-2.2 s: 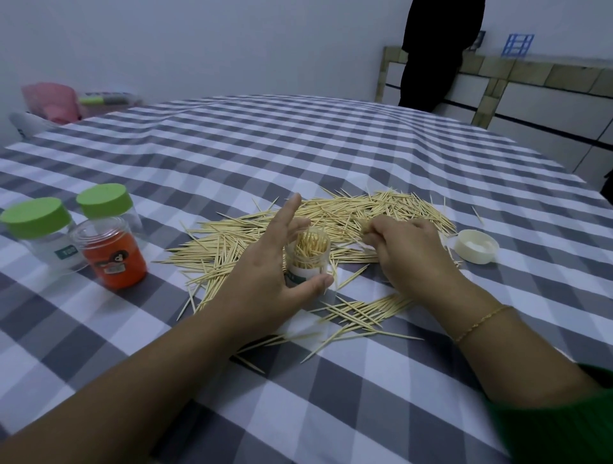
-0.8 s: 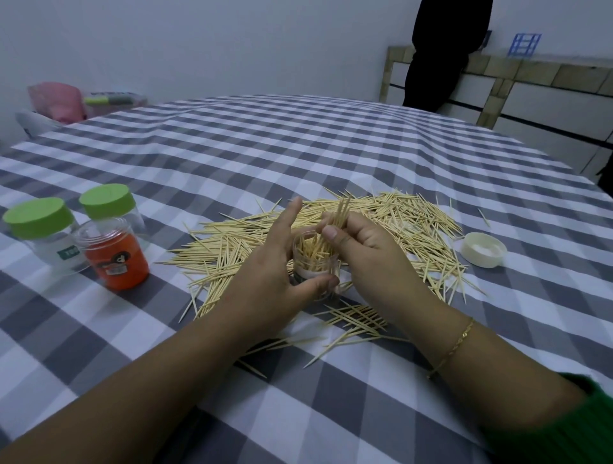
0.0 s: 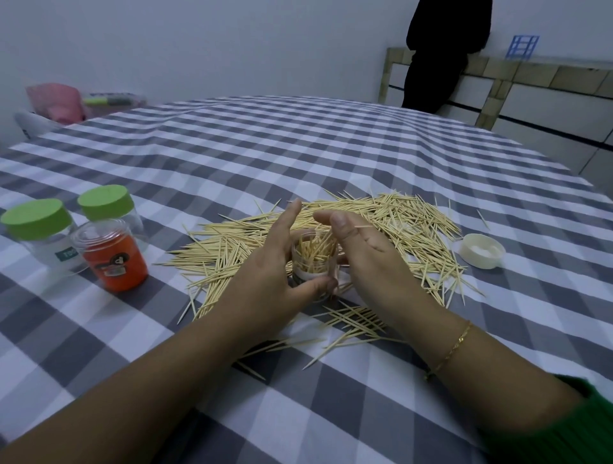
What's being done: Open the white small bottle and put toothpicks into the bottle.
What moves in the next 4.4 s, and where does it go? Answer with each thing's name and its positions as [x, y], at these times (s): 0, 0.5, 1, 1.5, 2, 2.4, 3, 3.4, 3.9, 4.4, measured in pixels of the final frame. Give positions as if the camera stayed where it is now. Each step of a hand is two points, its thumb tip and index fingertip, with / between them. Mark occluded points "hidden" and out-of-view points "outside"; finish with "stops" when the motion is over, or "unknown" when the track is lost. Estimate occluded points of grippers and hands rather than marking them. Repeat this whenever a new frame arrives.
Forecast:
bunch of toothpicks: hidden hidden hidden hidden hidden [343, 250] [352, 224] [376, 197] [346, 206] [330, 224]
left hand: [333, 283]/[303, 195] [338, 288]/[305, 196] [338, 291]/[318, 205] [323, 276]/[307, 203] [326, 277]/[306, 201] [327, 279]/[305, 201] [326, 279]/[305, 199] [328, 278]/[304, 199] [338, 282]/[313, 202] [337, 283]/[301, 191]
right hand: [332, 216]/[308, 217] [350, 202]/[324, 189] [332, 213]/[320, 210] [370, 260]/[349, 220] [340, 271]/[319, 223] [340, 252]/[332, 245] [366, 221]/[357, 232] [368, 199]/[353, 206] [336, 215]/[317, 210] [317, 228]/[306, 228]

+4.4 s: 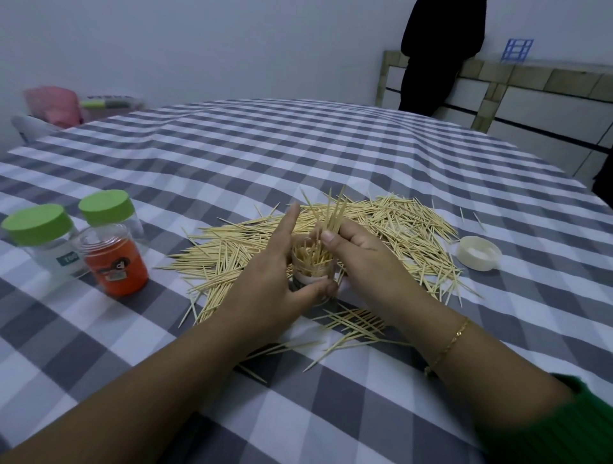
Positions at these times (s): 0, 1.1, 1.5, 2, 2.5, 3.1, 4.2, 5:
bunch of toothpicks: [329, 228] [312, 250] hidden hidden hidden hidden hidden hidden
bunch of toothpicks: hidden hidden hidden hidden hidden [375, 223] [360, 205] [315, 238]
left hand: [336, 286]/[300, 195] [335, 284]/[314, 204] [337, 288]/[326, 203] [331, 284]/[329, 223] [333, 284]/[328, 221] [331, 285]/[321, 213] [330, 287]/[304, 202] [329, 283]/[299, 204]
right hand: [317, 232]/[305, 232] [312, 229]/[309, 210] [358, 236]/[336, 213] [384, 257]/[374, 228] [383, 247]/[377, 246] [373, 222]/[363, 236] [352, 203]/[333, 206] [304, 240]/[300, 219]

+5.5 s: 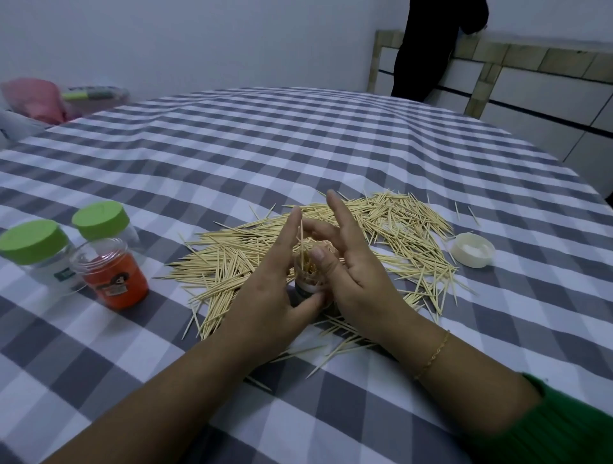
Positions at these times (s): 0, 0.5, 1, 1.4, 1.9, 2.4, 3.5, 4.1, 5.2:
bunch of toothpicks: hidden [385, 316] [368, 312] [375, 292] [355, 211] [335, 225] [311, 260] [322, 259] hidden
left hand: [331, 292]/[303, 205] [337, 293]/[321, 220] [340, 296]/[315, 215] [328, 289]/[315, 217] [330, 284]/[325, 236] [330, 288]/[315, 222] [335, 284]/[322, 228] [337, 288]/[319, 219] [322, 286]/[292, 208]
right hand: [308, 244]/[322, 187] [365, 251]/[346, 237] [375, 295]/[362, 284] [389, 283]/[377, 288] [351, 200]/[340, 201] [334, 209]/[325, 210] [314, 233]/[308, 210] [340, 221]/[327, 227] [308, 253]/[295, 230]

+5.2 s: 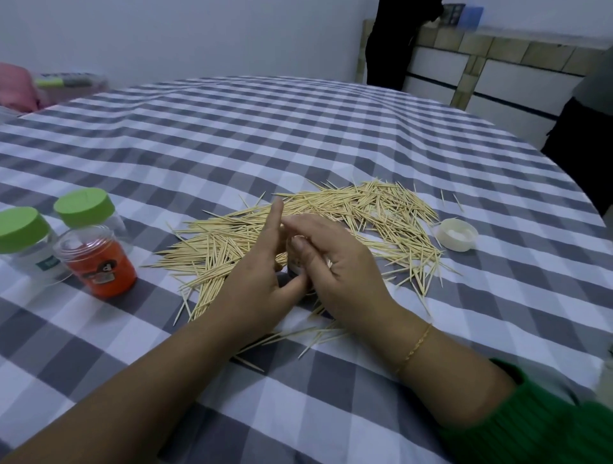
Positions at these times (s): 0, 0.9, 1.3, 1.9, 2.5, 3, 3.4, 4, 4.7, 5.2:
bunch of toothpicks: hidden hidden hidden [365, 208] [343, 165] [310, 232] [306, 247] hidden hidden hidden
left hand: [313, 270]/[282, 193] [318, 273]/[295, 199] [318, 272]/[290, 198] [316, 272]/[288, 197] [320, 270]/[287, 193] [319, 273]/[286, 196] [317, 272]/[296, 196] [323, 271]/[290, 195] stops
right hand: [299, 237]/[286, 215] [369, 243]/[378, 209] [374, 228]/[369, 218] [369, 204]/[354, 208] [335, 171]/[326, 169] [303, 230]/[291, 228] [304, 219]/[302, 193] [317, 223]/[304, 219] [388, 229]/[378, 215] [387, 218]/[372, 218]

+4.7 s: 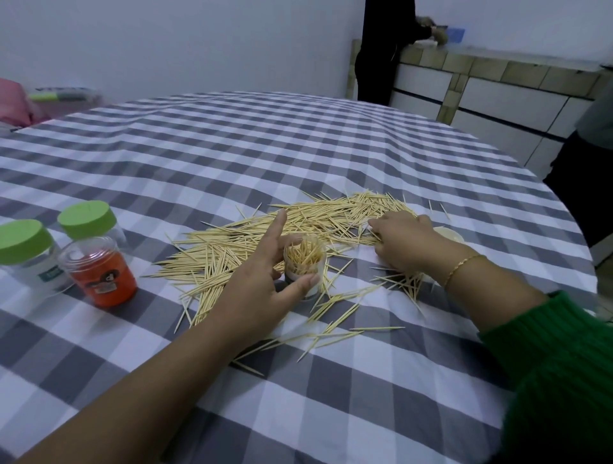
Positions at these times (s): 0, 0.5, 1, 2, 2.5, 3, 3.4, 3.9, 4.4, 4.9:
bunch of toothpicks: hidden [368, 231] [358, 227] [368, 174] [355, 173] [341, 208] [326, 224] [320, 235] [309, 242] [300, 250]
right hand: [379, 237]/[370, 224] [378, 227]/[364, 227] [348, 217]/[332, 213] [356, 166]/[347, 178] [339, 167]/[331, 179] [333, 191]/[319, 198] [323, 199]/[308, 205] [306, 208]/[286, 208] [297, 227]/[294, 234] [296, 229]/[300, 199]

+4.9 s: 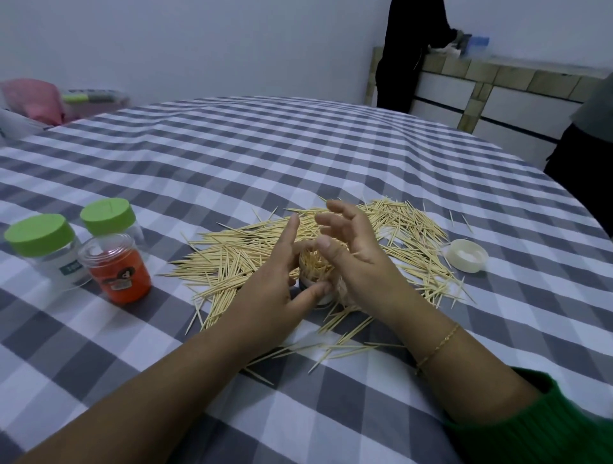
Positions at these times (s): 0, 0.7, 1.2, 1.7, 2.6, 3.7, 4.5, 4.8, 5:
small clear toothpick bottle: [316, 271] [319, 272] [319, 272] [322, 274] [303, 272] [315, 268] [314, 269] [312, 268] [318, 267]
left hand: [331, 286]/[298, 209] [334, 287]/[301, 211] [331, 289]/[322, 218] [331, 292]/[315, 214] [305, 278]/[280, 214] [329, 289]/[297, 208] stops
right hand: [313, 235]/[318, 205] [330, 214]/[309, 212] [342, 211]/[324, 198] [347, 206]/[326, 215] [296, 247]/[294, 227] [329, 227]/[311, 254] [317, 238]/[308, 248] [312, 244]/[319, 258] [346, 214]/[320, 245]

